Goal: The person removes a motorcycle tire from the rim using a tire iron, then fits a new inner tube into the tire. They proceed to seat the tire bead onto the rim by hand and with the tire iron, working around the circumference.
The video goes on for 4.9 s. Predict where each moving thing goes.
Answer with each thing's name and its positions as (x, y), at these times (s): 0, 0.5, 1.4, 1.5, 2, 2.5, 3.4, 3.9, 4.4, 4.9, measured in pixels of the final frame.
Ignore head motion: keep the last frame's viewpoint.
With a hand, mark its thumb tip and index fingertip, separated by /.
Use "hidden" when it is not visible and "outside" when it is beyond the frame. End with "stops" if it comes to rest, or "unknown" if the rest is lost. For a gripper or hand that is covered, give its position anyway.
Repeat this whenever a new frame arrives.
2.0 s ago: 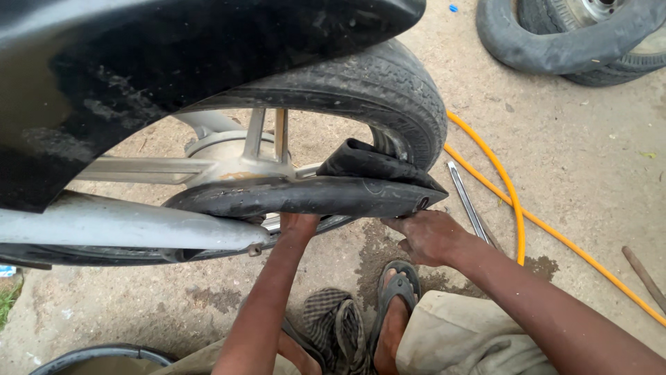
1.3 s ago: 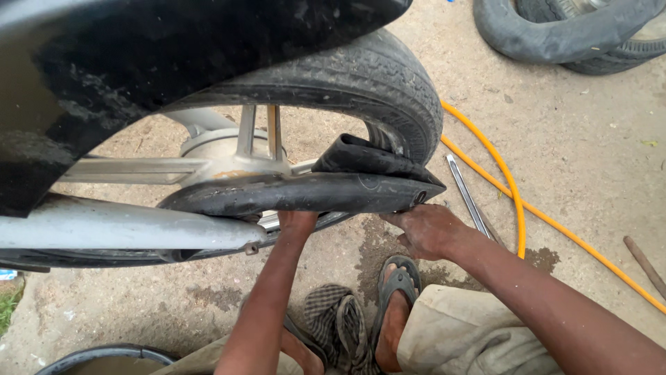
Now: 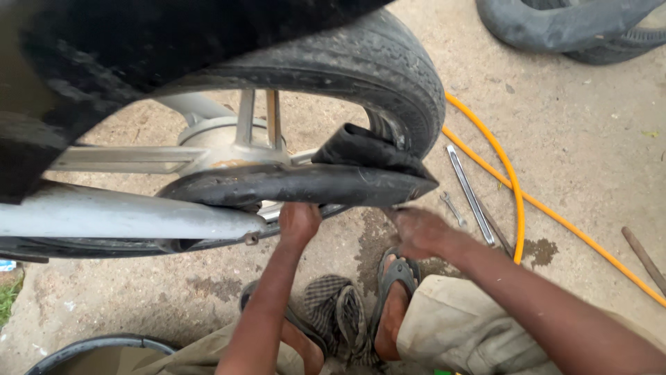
black inner tube with blue stripe: (328, 182) (328, 182) (328, 182) (328, 182) (202, 170) (226, 172) (139, 236) (196, 254) (207, 248) (219, 247)
motorcycle front wheel with tire: (237, 151) (250, 155) (250, 151) (250, 151) (274, 144) (271, 148) (279, 146) (274, 155) (268, 164) (265, 163)
left hand: (315, 201)/(310, 193) (317, 220)/(318, 195) (126, 275)/(122, 280) (132, 276)/(103, 288) (120, 262)/(68, 244) (128, 267)/(116, 267) (140, 225)/(122, 216) (233, 229)/(218, 224) (275, 220)/(255, 209) (282, 235)/(258, 221)
right hand: (391, 242)/(398, 217) (368, 215)/(371, 201) (277, 245)/(275, 225) (303, 218)/(307, 203) (316, 234)/(300, 208) (323, 221)/(319, 211) (323, 206)/(320, 187) (304, 203)/(328, 197) (294, 218)/(307, 203) (309, 231)/(297, 209)

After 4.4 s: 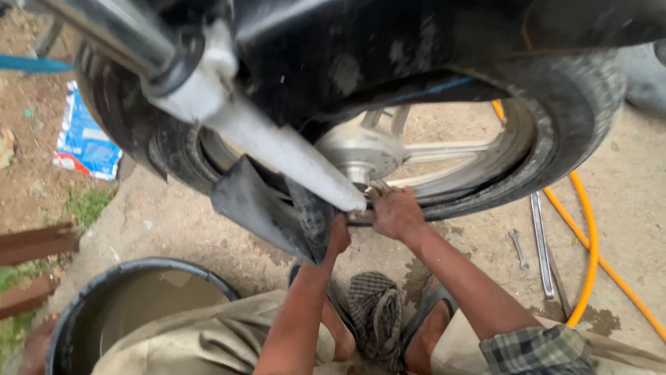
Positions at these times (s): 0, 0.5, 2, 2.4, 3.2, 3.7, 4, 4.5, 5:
black inner tube with blue stripe: (281, 214) (293, 216) (308, 231) (310, 216) (280, 210) (259, 177) (266, 172) (264, 177) (272, 178)
motorcycle front wheel with tire: (362, 154) (359, 153) (363, 161) (368, 149) (363, 145) (370, 139) (369, 149) stops
left hand: (347, 207)/(329, 191) (348, 223)/(329, 203) (363, 232)/(341, 204) (317, 286)/(291, 266) (290, 230)/(287, 226) (251, 189)/(245, 188) (326, 214)/(323, 213) (353, 223)/(350, 220) (354, 230)/(359, 214)
right hand: (365, 211)/(379, 200) (373, 227)/(368, 204) (427, 240)/(431, 219) (396, 222)/(391, 210) (491, 182)/(497, 183) (408, 196)/(415, 196) (410, 214)/(416, 209) (404, 234)/(392, 208) (422, 237)/(416, 210)

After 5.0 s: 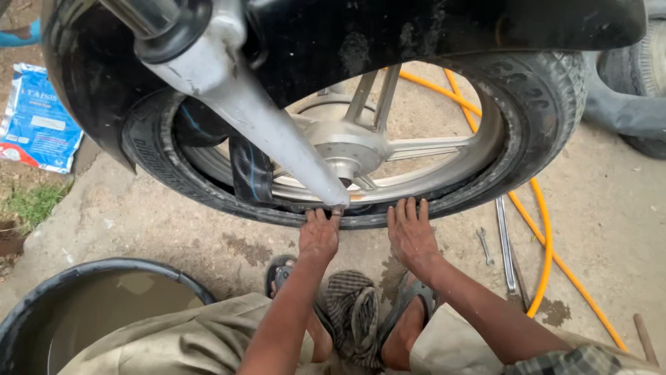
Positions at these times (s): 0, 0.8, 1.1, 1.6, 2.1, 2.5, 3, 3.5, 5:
black inner tube with blue stripe: (251, 172) (256, 173) (257, 175) (271, 173) (277, 180) (275, 183) (291, 201) (304, 207) hidden
motorcycle front wheel with tire: (346, 146) (351, 153) (355, 153) (361, 145) (357, 140) (362, 145) (367, 148) (364, 150) (348, 163)
left hand: (332, 226)/(337, 211) (331, 231)/(333, 212) (335, 232)/(333, 209) (313, 231)/(313, 222) (316, 211)/(312, 198) (320, 231)/(319, 216) (330, 241)/(321, 215) (339, 241)/(334, 208) (296, 221)/(287, 207)
right hand: (398, 233)/(392, 206) (410, 231)/(413, 219) (387, 239)/(385, 211) (389, 218)/(384, 211) (446, 201)/(431, 184) (341, 205)/(350, 185) (318, 212)/(323, 194) (329, 211)/(335, 208) (317, 228)/(308, 199)

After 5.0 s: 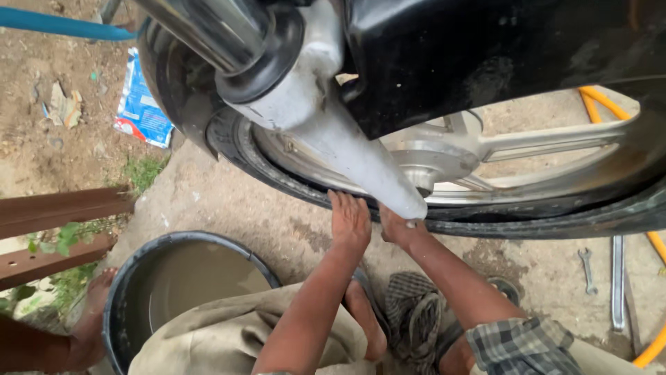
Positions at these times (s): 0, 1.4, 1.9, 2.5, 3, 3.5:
motorcycle front wheel with tire: (427, 156) (427, 149) (423, 149) (425, 148) (416, 143) (418, 150)
left hand: (364, 213)/(355, 196) (422, 213)/(421, 208) (374, 213)/(374, 201) (403, 223)/(406, 209) (400, 223)/(399, 205) (395, 215)/(391, 193)
right hand: (384, 223)/(378, 190) (494, 225)/(473, 204) (429, 219)/(421, 209) (450, 229)/(442, 203) (445, 236)/(446, 215) (444, 243)/(441, 216)

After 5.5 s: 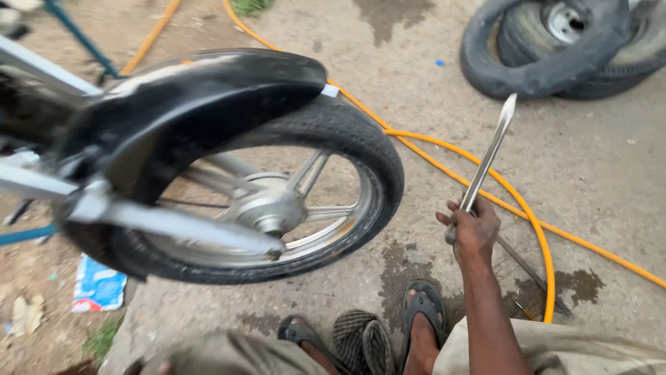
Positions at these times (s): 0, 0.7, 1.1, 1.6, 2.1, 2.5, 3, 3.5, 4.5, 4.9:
flat chrome tire iron: (483, 169) (405, 208) (368, 217) (352, 206) (403, 172) (489, 113) (364, 222) (353, 214) (417, 127) (398, 233)
right hand: (457, 208)/(465, 193) (393, 217)/(389, 214) (365, 213)/(360, 227) (349, 205)/(342, 216) (420, 196)/(417, 183) (515, 141)/(509, 120) (360, 222)/(356, 227) (349, 214)/(344, 220) (430, 137)/(434, 130) (392, 239)/(393, 244)

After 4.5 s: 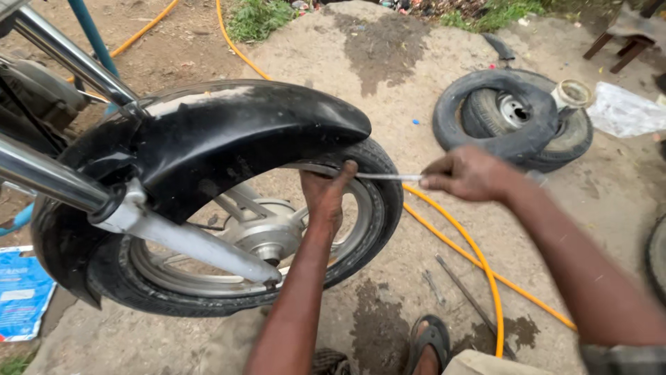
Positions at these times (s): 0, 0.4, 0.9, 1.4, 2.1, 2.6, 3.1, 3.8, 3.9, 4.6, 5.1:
flat chrome tire iron: (411, 178) (371, 271) (344, 265) (414, 221) (404, 204) (345, 271) (421, 216) (353, 290) (348, 285) (408, 233) hidden
left hand: (356, 165)/(323, 145) (349, 161)/(316, 144) (335, 162)/(304, 148) (309, 155)/(287, 142) (335, 155)/(315, 143) (326, 156)/(308, 146) (290, 153)/(283, 151) (335, 182)/(311, 174) (364, 200)/(331, 182) (362, 184)/(330, 179) (340, 181)/(308, 176)
right hand: (426, 189)/(426, 183) (367, 277)/(367, 282) (342, 255)/(338, 262) (421, 228)/(423, 237) (405, 213)/(407, 213) (350, 250)/(344, 260) (430, 225)/(445, 237) (353, 277)/(347, 292) (349, 265)/(341, 279) (406, 232)/(423, 251) (412, 272)/(406, 281)

